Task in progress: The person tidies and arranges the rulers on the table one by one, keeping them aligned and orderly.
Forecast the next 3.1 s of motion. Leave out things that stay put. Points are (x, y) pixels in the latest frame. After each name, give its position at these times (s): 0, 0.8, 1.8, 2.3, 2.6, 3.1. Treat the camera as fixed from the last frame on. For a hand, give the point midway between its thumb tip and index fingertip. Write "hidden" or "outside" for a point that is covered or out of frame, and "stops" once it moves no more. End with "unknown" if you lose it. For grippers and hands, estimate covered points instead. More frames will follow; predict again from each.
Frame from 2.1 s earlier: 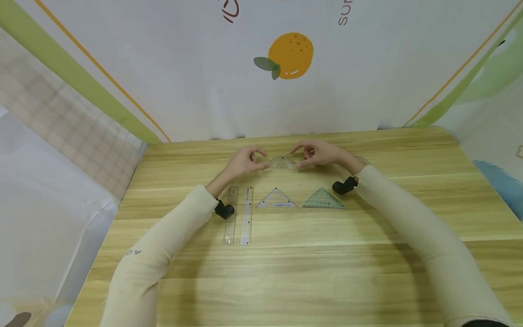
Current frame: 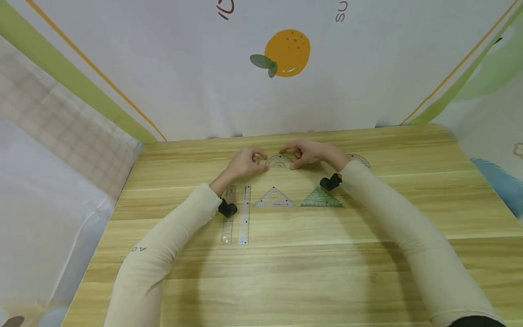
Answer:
clear plastic protractor: (280, 162) (279, 162) (279, 162) (280, 161) (281, 157) (285, 151)
right hand: (281, 160) (281, 162) (287, 166) (289, 165) (290, 161) (294, 156)

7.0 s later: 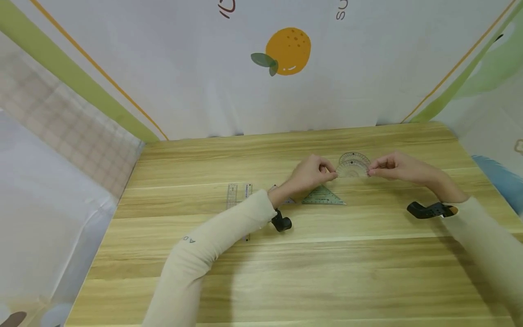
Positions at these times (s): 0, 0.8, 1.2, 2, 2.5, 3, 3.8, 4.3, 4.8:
clear plastic protractor: (352, 169) (364, 178) (365, 184) (366, 191) stops
left hand: (334, 176) (345, 187) (346, 192) (347, 199) stops
right hand: (368, 174) (379, 183) (380, 189) (381, 196) (381, 197) stops

